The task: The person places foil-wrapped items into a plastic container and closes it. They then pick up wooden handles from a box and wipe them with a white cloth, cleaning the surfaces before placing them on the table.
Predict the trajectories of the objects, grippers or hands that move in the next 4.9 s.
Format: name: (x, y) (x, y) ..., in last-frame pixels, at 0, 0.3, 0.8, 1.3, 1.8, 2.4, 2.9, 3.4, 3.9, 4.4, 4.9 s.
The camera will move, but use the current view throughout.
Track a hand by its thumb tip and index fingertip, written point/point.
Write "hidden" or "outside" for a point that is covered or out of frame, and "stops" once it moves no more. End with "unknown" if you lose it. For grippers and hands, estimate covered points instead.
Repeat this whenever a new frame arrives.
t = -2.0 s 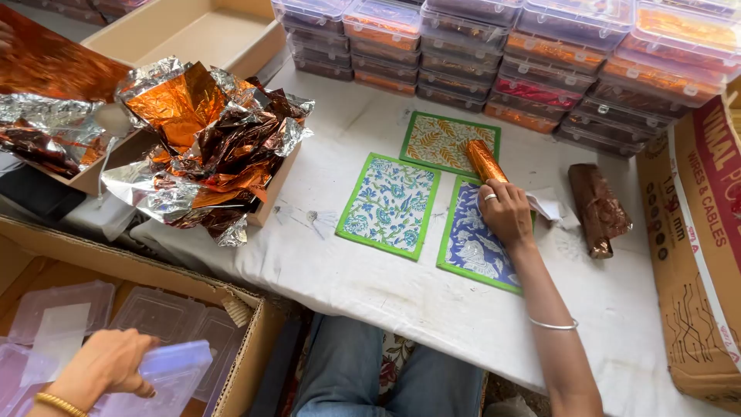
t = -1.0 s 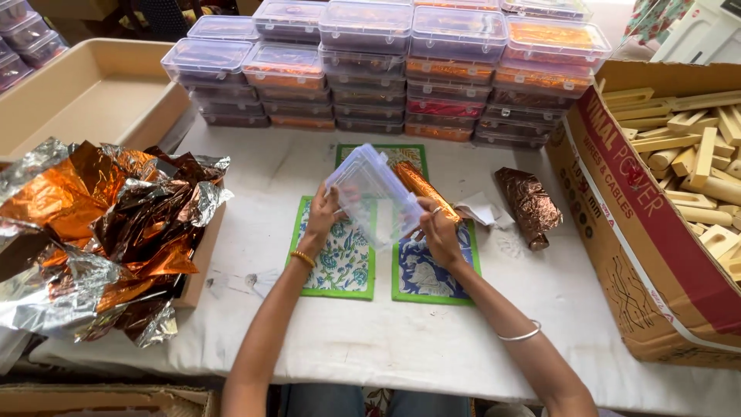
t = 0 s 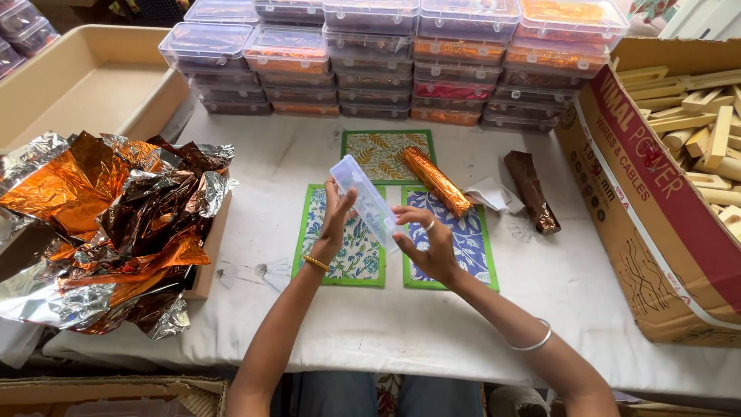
clear plastic container with hinged lid: (366, 205) (367, 207) (378, 188) (392, 214) (330, 168) (359, 189) (392, 210) (392, 209) (393, 211) (398, 212) (392, 205)
orange foil-wrapped roll: (437, 181) (437, 181) (437, 181) (437, 181) (430, 178) (450, 153) (405, 220) (392, 234) (392, 233) (393, 228) (396, 220)
left hand: (350, 191)/(341, 172) (353, 199)/(334, 167) (336, 195)/(333, 164) (361, 202)/(374, 197) (288, 176)/(306, 174) (315, 179)/(330, 181) (349, 193)/(359, 204) (351, 191)/(366, 200) (353, 193)/(367, 201) (359, 195)/(371, 201) (355, 188)/(362, 195)
right hand: (393, 236)/(403, 220) (418, 224)/(418, 195) (428, 199)/(409, 197) (448, 190)/(421, 202) (436, 206)/(452, 183) (466, 180)/(461, 171) (434, 234)/(421, 211) (420, 249)/(408, 220) (410, 250)/(402, 209) (412, 237)/(404, 215) (477, 178)/(483, 179)

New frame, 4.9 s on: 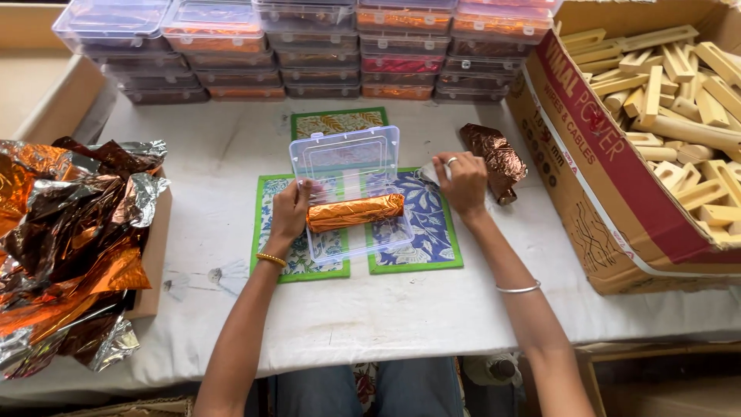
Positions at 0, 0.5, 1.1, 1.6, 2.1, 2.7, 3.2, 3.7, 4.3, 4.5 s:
brown foil-wrapped roll: (494, 162) (503, 158) (495, 155) (486, 127) (385, 176) (362, 188) (348, 195) (335, 249) (371, 225) (371, 228)
left hand: (310, 180)/(318, 186) (309, 181)/(318, 188) (308, 182)/(315, 190) (308, 181)/(309, 186) (309, 176)/(299, 156) (371, 212)/(375, 193) (345, 191)/(356, 176) (359, 225)/(364, 233) (354, 236)/(355, 219) (353, 241)/(353, 228)
right hand: (434, 159)/(439, 160) (476, 160)/(475, 152) (487, 167)/(493, 151) (481, 146)/(503, 127) (398, 189)/(395, 162) (369, 211)/(380, 186) (384, 202)/(385, 187) (366, 237)/(359, 213) (388, 242)/(384, 215) (386, 241)/(380, 217)

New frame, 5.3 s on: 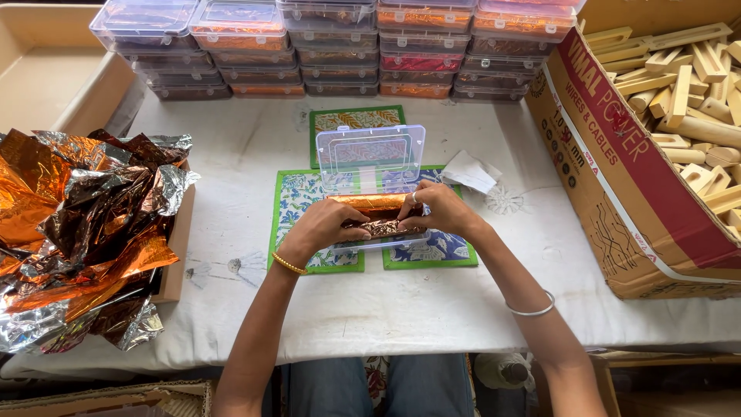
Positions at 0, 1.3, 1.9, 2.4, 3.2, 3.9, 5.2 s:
clear plastic container with hinged lid: (372, 188) (373, 186) (375, 193) (382, 203) (382, 206) (380, 208) (374, 181)
left hand: (368, 239)/(366, 223) (338, 225)/(327, 177) (330, 201)/(334, 187) (336, 192)/(333, 173) (307, 169)/(327, 165) (351, 210)/(348, 175) (357, 200)/(366, 182)
right hand: (402, 228)/(400, 218) (416, 188)/(418, 165) (410, 189)/(410, 166) (417, 182)/(421, 167) (430, 226)/(415, 183) (421, 245)/(412, 194) (408, 195)/(399, 182)

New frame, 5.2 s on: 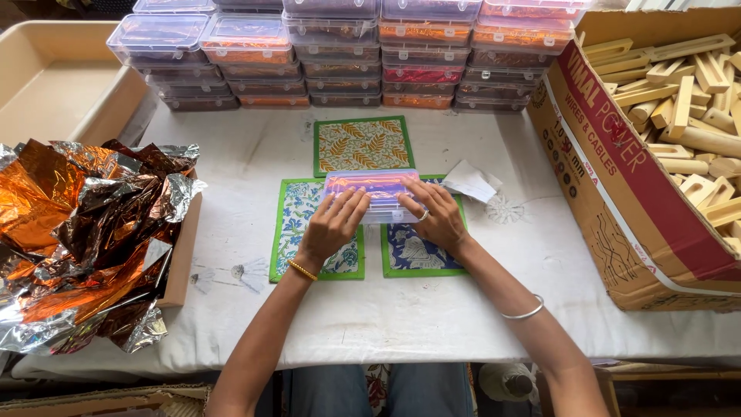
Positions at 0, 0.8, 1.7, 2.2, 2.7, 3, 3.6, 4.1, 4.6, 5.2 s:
clear plastic container with hinged lid: (373, 195) outside outside outside stops
orange foil-wrapped roll: (373, 184) outside outside outside hidden hidden hidden hidden hidden hidden
slotted wooden handle: hidden hidden hidden hidden hidden hidden (717, 153) (717, 153) (717, 153) outside
left hand: (360, 211)/(368, 195) (217, 7)/(211, 10) (276, 29)/outside (351, 44)/outside (452, 169)/(448, 152) (452, 177)/(453, 163) (468, 175)/(465, 161) (462, 177)/(462, 162) stops
right hand: (410, 207)/(400, 195) (399, 213)/(404, 198) (416, 202)/(420, 192) (435, 188)/(439, 179) (454, 180)/(456, 174) (634, 22)/(641, 23) outside outside outside outside

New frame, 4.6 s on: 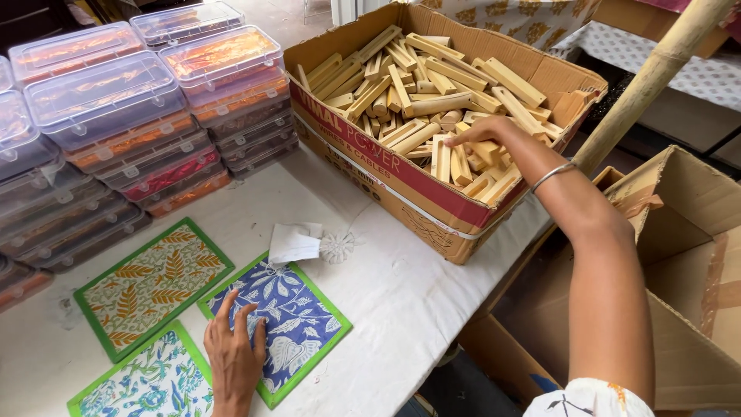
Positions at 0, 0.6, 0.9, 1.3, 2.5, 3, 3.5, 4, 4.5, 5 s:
slotted wooden handle: (441, 159) (453, 90) (307, 149) (147, 339) (164, 336) (194, 342) (200, 340) (204, 335) (197, 339) (193, 339)
slotted wooden handle: (480, 145) (480, 85) (303, 198) outside outside stops
small white cloth: (295, 243) (295, 243) (295, 243) (295, 243) (222, 325) (235, 272) (225, 310) (197, 346) (220, 314) (227, 291)
left hand: (261, 323)/(252, 308) (259, 328)/(248, 315) (241, 349)/(217, 337) (209, 355)/(191, 324) (107, 373)/(138, 351) (191, 380)/(164, 359) (201, 373)/(177, 353) (189, 375)/(168, 355) (197, 375)/(173, 353) (192, 372)/(168, 351)
right hand: (447, 141)/(468, 152) (451, 93)/(459, 76) (288, 161)/(291, 130) (139, 334)/(158, 297) (212, 354)/(201, 359) (232, 296)/(222, 292) (217, 340)/(200, 342) (190, 384)/(166, 389) (210, 338)/(201, 338) (215, 324)/(195, 334)

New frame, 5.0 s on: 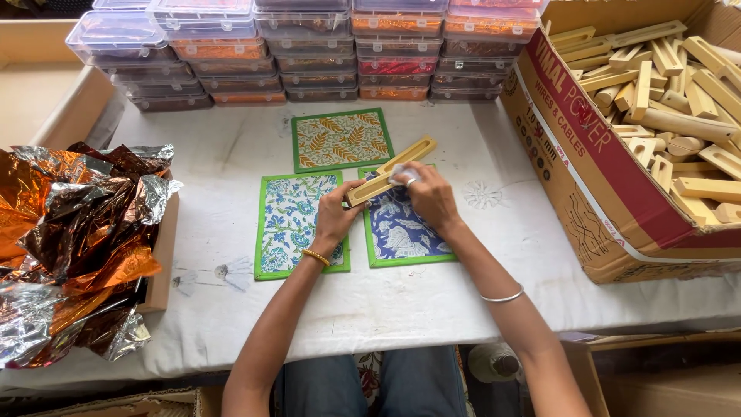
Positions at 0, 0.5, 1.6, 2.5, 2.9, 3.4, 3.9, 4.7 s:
small white cloth: (404, 175) (381, 189) (371, 195) (391, 182) (376, 194) (403, 175) (404, 174) (376, 179)
left hand: (370, 205)/(365, 180) (369, 207)/(370, 181) (361, 202)/(367, 177) (368, 208)/(366, 178) (370, 209)/(369, 181) (373, 207)/(369, 179) (369, 203)/(367, 176) (369, 200)/(348, 160)
right hand: (403, 182)/(390, 178) (385, 201)/(376, 198) (378, 202)/(371, 195) (393, 186)/(386, 180) (382, 198)/(374, 192) (406, 177)/(405, 175) (409, 181)/(407, 175) (382, 191)/(362, 179)

